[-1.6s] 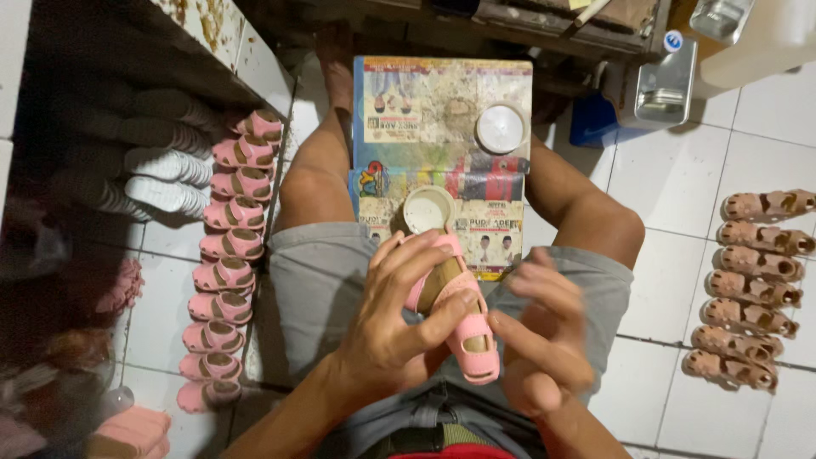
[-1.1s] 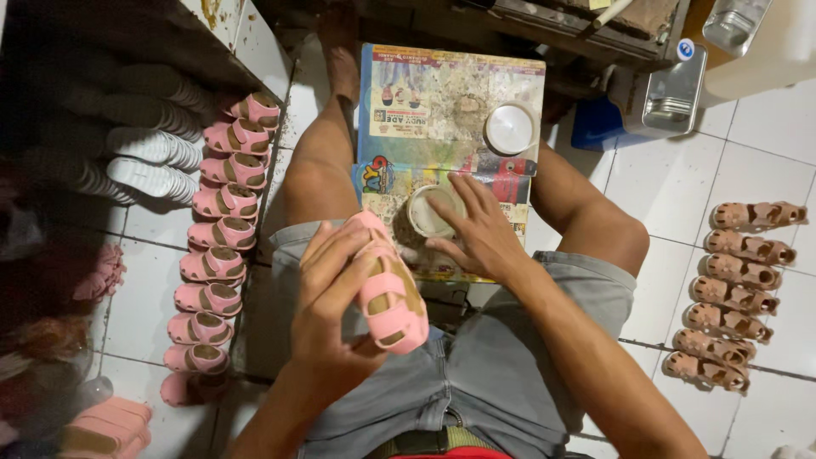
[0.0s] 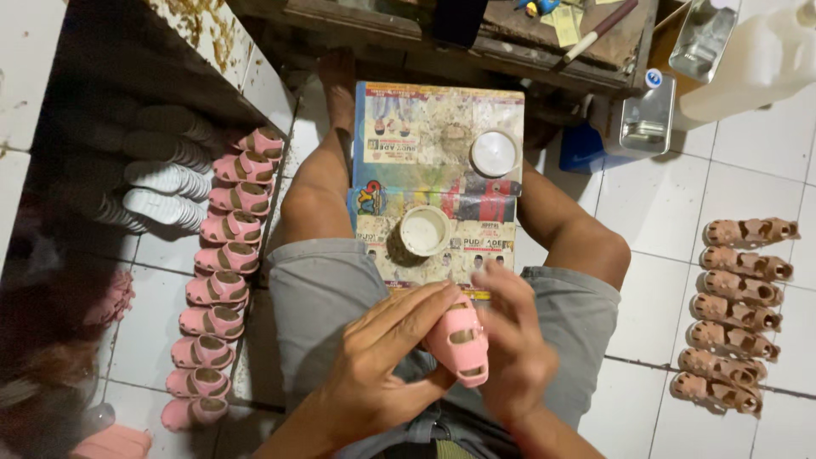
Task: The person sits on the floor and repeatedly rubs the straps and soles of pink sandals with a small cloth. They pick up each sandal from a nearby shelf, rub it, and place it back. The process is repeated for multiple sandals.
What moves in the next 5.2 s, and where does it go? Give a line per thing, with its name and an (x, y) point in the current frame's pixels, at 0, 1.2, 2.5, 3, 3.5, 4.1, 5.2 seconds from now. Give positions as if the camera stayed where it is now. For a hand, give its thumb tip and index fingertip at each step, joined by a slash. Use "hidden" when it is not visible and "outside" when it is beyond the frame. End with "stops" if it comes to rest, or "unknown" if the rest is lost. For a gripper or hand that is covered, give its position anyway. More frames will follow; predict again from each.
pink sandal on a brown last: (456, 337) (466, 375) (457, 337) (464, 354) (461, 347) (473, 357) (473, 376)
left hand: (455, 363)/(450, 290) (481, 378)/(487, 325) (453, 299)/(472, 307) (459, 296)/(486, 328) (451, 293)/(489, 315) (485, 348)/(486, 313) (485, 366)/(491, 322)
right hand: (529, 365)/(475, 317) (505, 383)/(502, 324) (545, 451)/(496, 365) outside/(486, 386) outside/(494, 405) outside/(499, 364) outside/(510, 396)

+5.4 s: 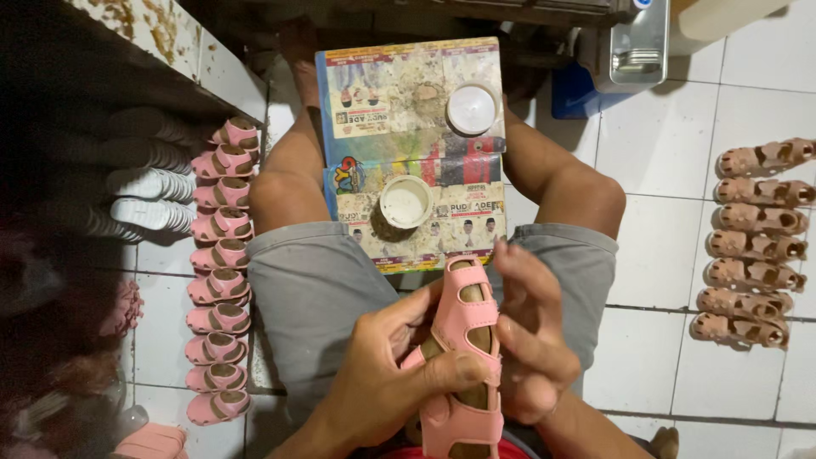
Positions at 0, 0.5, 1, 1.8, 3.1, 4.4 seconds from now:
pink sandal on a brown last: (463, 357) (468, 358) (468, 342) (486, 353) (397, 298) (337, 264)
left hand: (469, 364)/(473, 297) (495, 403)/(487, 306) (492, 405)/(471, 276) (465, 390)/(482, 300) (336, 252)/(417, 252) (233, 270)/(299, 213)
right hand: (522, 405)/(486, 328) (556, 401)/(501, 330) (547, 386)/(506, 323) (601, 415)/(517, 343) (510, 247)/(460, 246) (393, 385)/(404, 264)

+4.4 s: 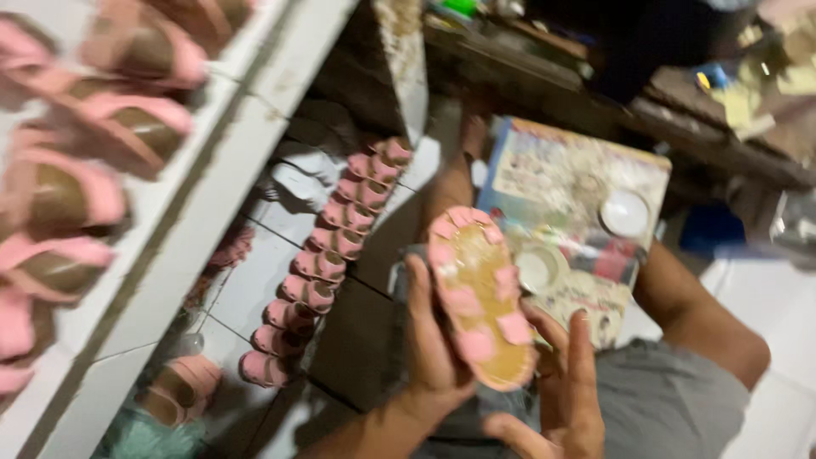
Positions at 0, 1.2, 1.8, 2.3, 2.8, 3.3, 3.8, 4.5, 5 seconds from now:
pink sandal on a brown last: (481, 297) outside (13, 3) hidden hidden hidden hidden hidden hidden
pink sandal on a brown last: hidden hidden hidden hidden (269, 360) (265, 370) (345, 300) (546, 357) (584, 387)
left hand: (405, 265)/(474, 242) (258, 237)/(250, 281) (251, 237)/(238, 240) (249, 333)/(230, 347) (275, 335)/(246, 350) (242, 362)/(248, 356) (295, 287)/(369, 252) (578, 411)/(610, 399) (585, 429)/(625, 448)
right hand: (516, 431)/(557, 325) (154, 28)/outside (341, 170)/(336, 70) (609, 266)/(616, 233) (656, 330)/(662, 300) (633, 323)/(634, 303) (517, 295)/(533, 250) (637, 397)/(602, 375) (750, 443)/(650, 331)

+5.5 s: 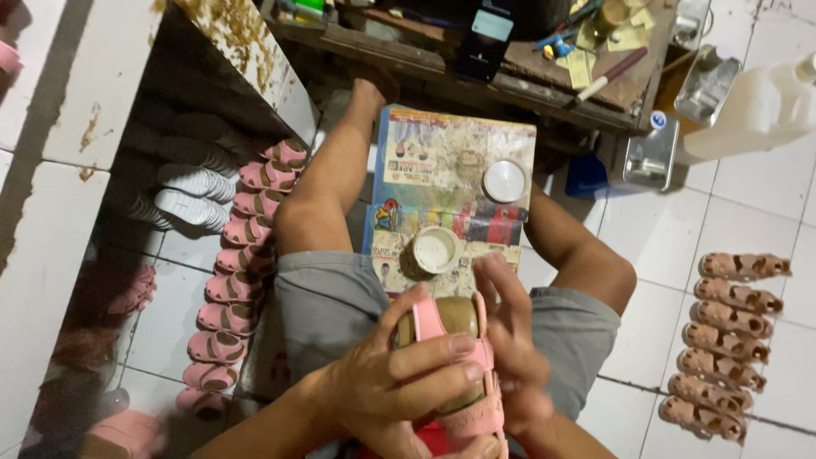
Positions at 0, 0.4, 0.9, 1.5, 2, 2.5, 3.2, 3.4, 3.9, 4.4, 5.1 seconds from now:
pink sandal on a brown last: (453, 370) (452, 376) (455, 383) (459, 387) (457, 384) (454, 376) (458, 357) (460, 351) (460, 348) (460, 344) (368, 327)
left hand: (448, 458)/(468, 382) (475, 446)/(471, 392) (481, 456)/(478, 402) (477, 445)/(486, 431) (472, 423)/(473, 398) (461, 401)/(456, 365) (463, 371)/(473, 358) (468, 368)/(472, 344) (472, 373)/(474, 326) (468, 366)/(474, 322) (386, 342)/(348, 287)
right hand: (501, 393)/(460, 326) outside/(503, 379) (539, 445)/(497, 380) (568, 454)/(496, 381) (562, 451)/(492, 367) (558, 456)/(490, 385) (523, 400)/(476, 345) (542, 432)/(492, 365) (529, 457)/(486, 361) (532, 410)/(482, 335) (430, 269)/(431, 241)

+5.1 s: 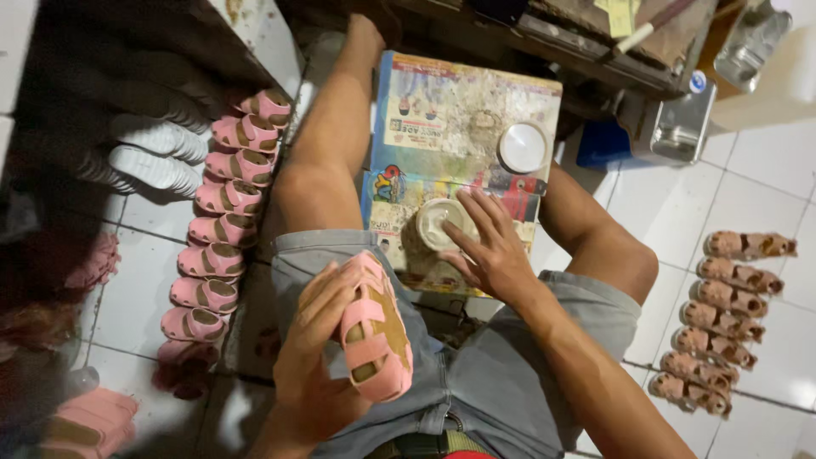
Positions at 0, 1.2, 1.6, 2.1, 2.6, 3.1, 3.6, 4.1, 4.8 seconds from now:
pink sandal on a brown last: (374, 326) (485, 357) (484, 380) (494, 398) (501, 371) (490, 351) (484, 349) (477, 358) (488, 374)
left hand: (394, 342)/(350, 279) (493, 411)/(492, 301) (501, 421)/(501, 328) (518, 406)/(520, 352) (517, 359)/(517, 335) (499, 321)/(507, 310) (487, 309)/(499, 318) (480, 303)/(502, 318) (494, 354)/(503, 335)
right hand: (436, 248)/(439, 217) (548, 395)/(508, 335) (552, 412)/(519, 344) (553, 423)/(533, 340) (522, 414)/(522, 371) outside/(518, 385) outside/(511, 367) outside/(508, 406) outside/(512, 389)

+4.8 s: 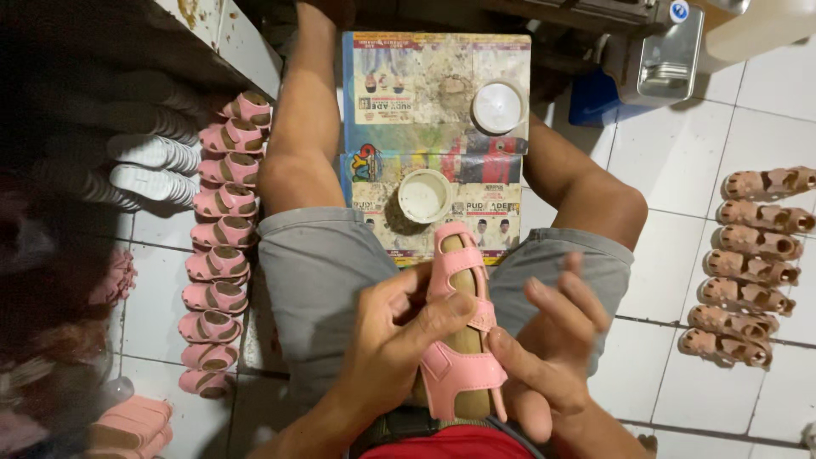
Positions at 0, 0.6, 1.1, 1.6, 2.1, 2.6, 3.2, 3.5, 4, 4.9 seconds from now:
pink sandal on a brown last: (460, 325) (467, 335) (472, 352) (476, 358) (486, 363) (491, 352) (502, 352) (504, 354) (490, 337) (410, 288)
left hand: (460, 303)/(476, 287) (474, 322)/(481, 299) (482, 352)/(488, 293) (500, 390)/(496, 325) (509, 412)/(504, 311) (508, 419)/(497, 287) (493, 403)/(499, 288) (489, 385)/(505, 306) (473, 347)/(501, 313) (356, 232)/(427, 236)
right hand: (546, 436)/(491, 340) (550, 420)/(496, 343) (556, 417)/(496, 332) (582, 412)/(517, 317) (593, 424)/(523, 330) (606, 424)/(535, 340) (569, 408)/(536, 358) (607, 434)/(535, 346) (590, 416)/(519, 341) (536, 272)/(464, 262)

